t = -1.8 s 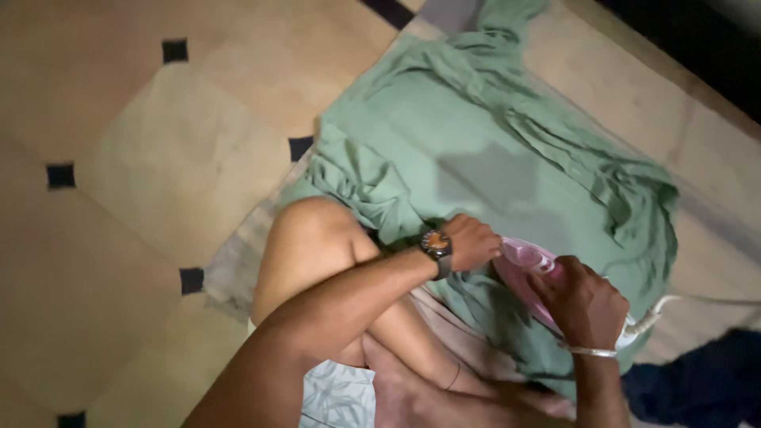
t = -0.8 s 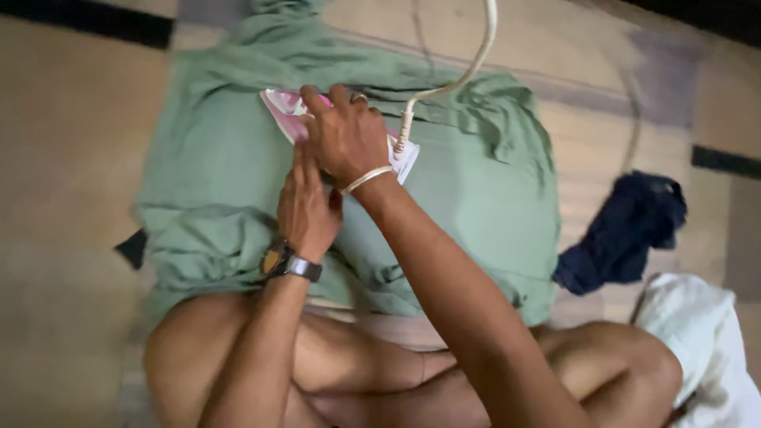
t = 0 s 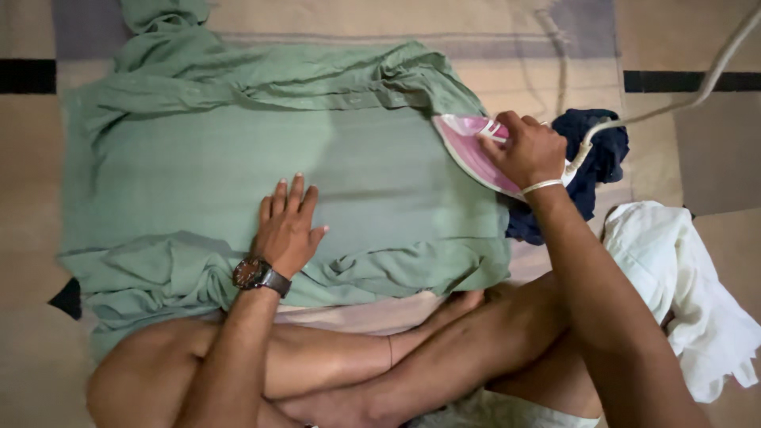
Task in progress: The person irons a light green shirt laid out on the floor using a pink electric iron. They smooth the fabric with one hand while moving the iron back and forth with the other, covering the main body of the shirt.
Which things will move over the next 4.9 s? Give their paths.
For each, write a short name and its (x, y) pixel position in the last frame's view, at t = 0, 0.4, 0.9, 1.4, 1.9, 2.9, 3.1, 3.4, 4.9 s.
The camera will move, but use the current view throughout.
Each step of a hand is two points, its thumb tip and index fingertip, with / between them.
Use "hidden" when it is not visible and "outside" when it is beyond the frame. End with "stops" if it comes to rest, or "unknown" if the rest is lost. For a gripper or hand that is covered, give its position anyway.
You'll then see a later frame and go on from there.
pink and white electric iron: (502, 155) (402, 149) (235, 168) (371, 211) (545, 197) (516, 221) (511, 215) (493, 224) (507, 175)
left hand: (323, 230)/(313, 189) (326, 223)/(315, 194) (149, 166)/(129, 150) (299, 222)/(282, 196) (370, 277)/(364, 247) (456, 244)/(464, 199) (464, 228)/(473, 194) (448, 245)/(456, 212) (468, 166)/(474, 153)
right hand: (479, 139)/(499, 124) (374, 139)/(397, 127) (158, 181)/(159, 158) (338, 224)/(324, 202) (517, 188)/(535, 161) (494, 244)/(494, 208) (504, 238)/(502, 201) (493, 246)/(491, 204) (480, 170)/(487, 148)

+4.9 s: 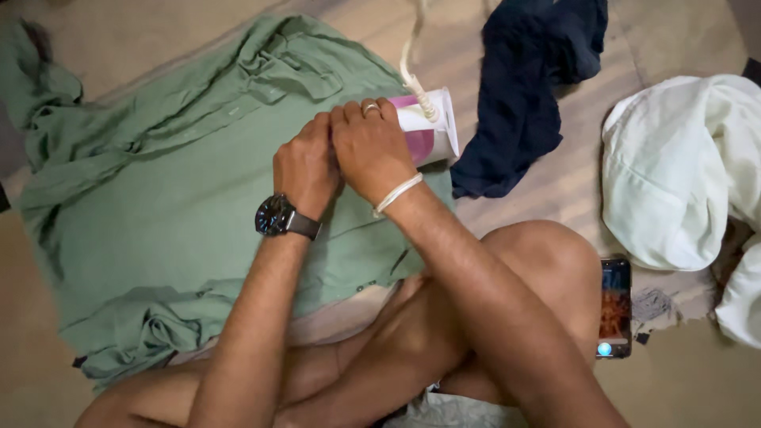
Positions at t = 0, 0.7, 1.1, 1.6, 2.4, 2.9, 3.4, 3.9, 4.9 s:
pink and white electric iron: (386, 133) (290, 228) (337, 179) (357, 94) (252, 226) (334, 168) (258, 188) (105, 245) (387, 181)
left hand: (333, 140)/(331, 124) (246, 276)/(228, 257) (291, 277)/(264, 231) (328, 230)/(307, 183) (241, 305)/(194, 263) (250, 305)/(214, 268) (238, 286)/(186, 251) (167, 276)/(126, 269) (294, 297)/(279, 269)
right hand: (342, 142)/(338, 114) (241, 257)/(240, 247) (316, 185)/(311, 159) (334, 83)/(329, 65) (207, 262)/(200, 241) (312, 158)/(318, 147) (246, 183)/(235, 157) (82, 249)/(59, 236) (376, 196)/(349, 152)

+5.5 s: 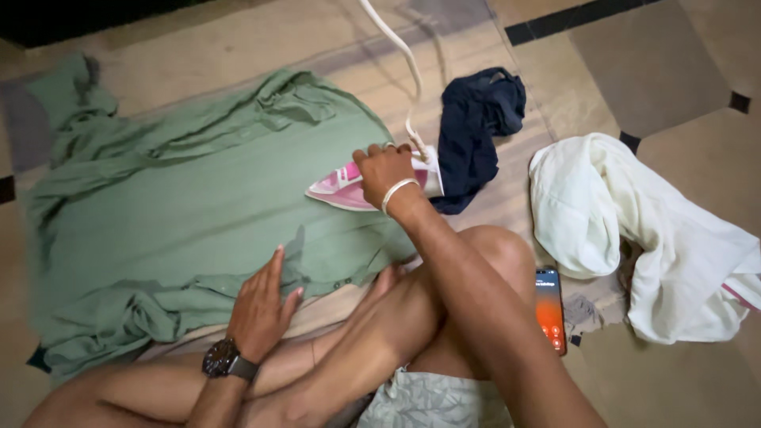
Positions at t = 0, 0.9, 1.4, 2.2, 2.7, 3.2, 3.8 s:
pink and white electric iron: (373, 182) (351, 153) (352, 115) (317, 75) (313, 76) (242, 103) (108, 128)
light green shirt: (214, 214) (214, 214) (214, 214) (226, 200) (234, 189) (195, 202) (183, 206)
left hand: (299, 290)/(275, 245) (317, 176)/(306, 150) (320, 132)/(296, 104) unknown
right hand: (367, 180)/(360, 161) (328, 168)/(321, 143) (333, 106)/(349, 88) (297, 72)/(315, 55) (291, 74)/(310, 57) (218, 101)/(233, 78) (74, 132)/(100, 109)

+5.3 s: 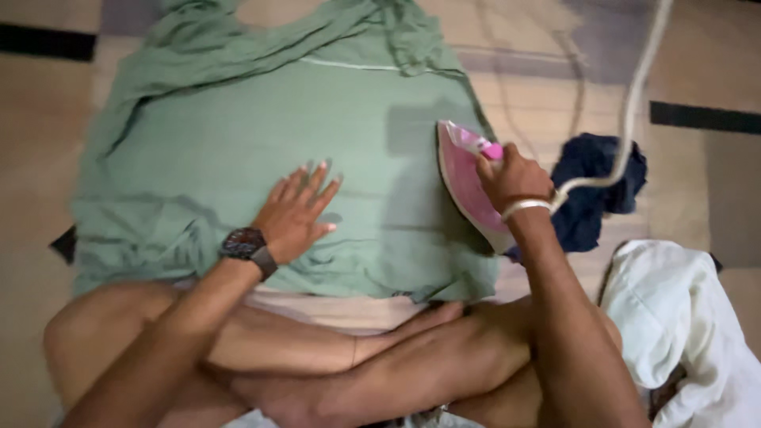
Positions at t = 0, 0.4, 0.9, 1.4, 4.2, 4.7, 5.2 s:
pink and white electric iron: (487, 187) (398, 180) (237, 135) (242, 190) (344, 98) (305, 112) (266, 126)
left hand: (332, 223)/(334, 178) (267, 199)/(250, 153) (199, 155)/(161, 112) (173, 150)/(151, 107) (294, 165)/(262, 145) (273, 155)/(236, 137) (223, 135)/(191, 110)
right hand: (479, 158)/(505, 157) (383, 162)/(408, 156) (199, 114)/(236, 107) (197, 194)/(226, 168) (335, 89)/(338, 58) unknown

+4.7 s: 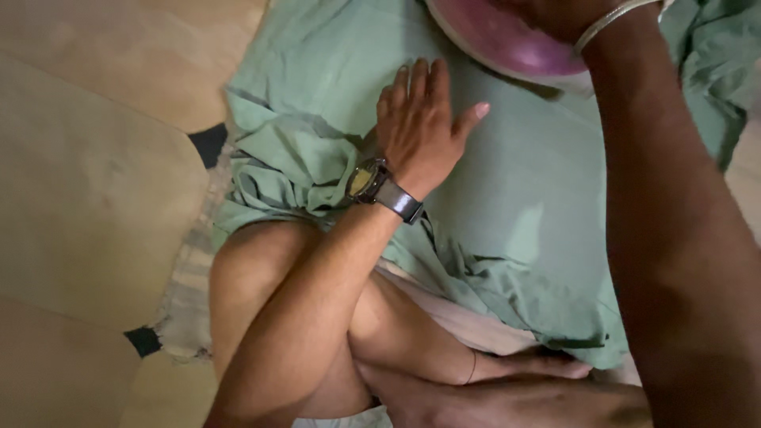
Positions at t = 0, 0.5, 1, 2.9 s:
pink and white electric iron: (537, 55) (478, 56) (447, 119) (453, 45)
left hand: (482, 103)/(436, 58) (458, 64)/(422, 8) (477, 80)/(473, 54) (514, 198)/(489, 188)

